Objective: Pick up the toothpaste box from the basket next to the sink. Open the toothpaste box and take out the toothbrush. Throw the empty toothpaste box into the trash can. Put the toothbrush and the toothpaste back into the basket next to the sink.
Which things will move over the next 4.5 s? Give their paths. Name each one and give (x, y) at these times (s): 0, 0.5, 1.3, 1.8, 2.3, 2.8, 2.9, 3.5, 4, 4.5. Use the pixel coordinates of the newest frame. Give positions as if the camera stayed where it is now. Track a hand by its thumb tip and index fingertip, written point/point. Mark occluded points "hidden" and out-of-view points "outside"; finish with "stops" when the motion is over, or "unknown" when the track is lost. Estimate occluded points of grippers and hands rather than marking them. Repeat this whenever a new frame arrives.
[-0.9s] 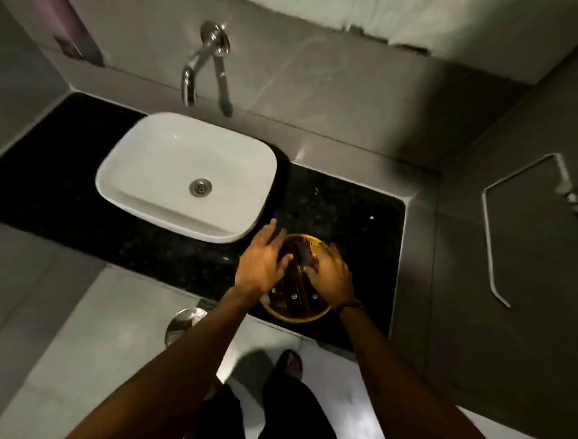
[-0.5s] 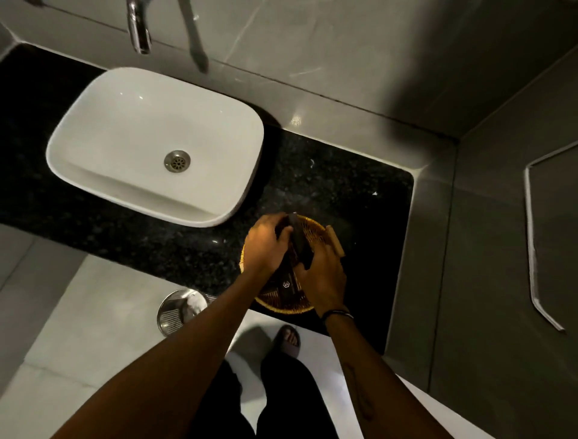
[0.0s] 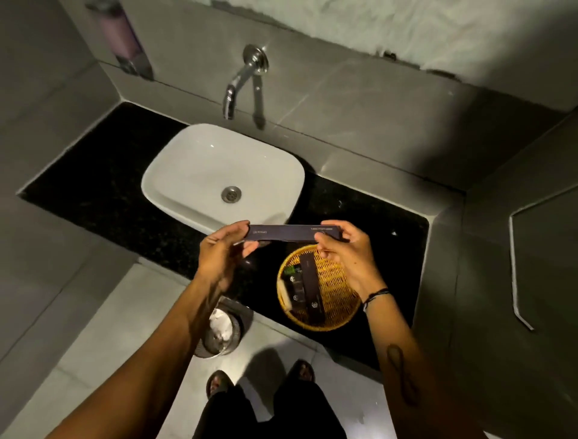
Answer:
long dark cardboard box: (294, 233) (240, 212) (177, 190) (163, 188) (179, 297) (217, 325) stops
white toothbrush: hidden hidden hidden (105, 267) (76, 358) (163, 369) (168, 365) (161, 308) (305, 252) (322, 268)
small toothpaste tube with red cap: hidden hidden hidden (102, 288) (69, 388) (157, 387) (163, 382) (144, 321) (240, 268) (270, 270)
left hand: (247, 231)/(248, 225) (167, 236)/(172, 227) (127, 243)/(145, 233) (91, 277)/(101, 279) (56, 378)/(64, 383) (150, 381)/(154, 384) (158, 377)/(160, 378) (143, 317)/(142, 313) (241, 271)/(241, 264) (269, 276)/(267, 271)
right hand: (316, 238)/(321, 226) (265, 198)/(266, 191) (104, 180)/(91, 127) (140, 170)/(147, 131) (157, 343)/(152, 326) (211, 340)/(210, 333) (211, 334)/(213, 328) (175, 310)/(170, 309) (313, 261)/(309, 263) (325, 270)/(324, 269)

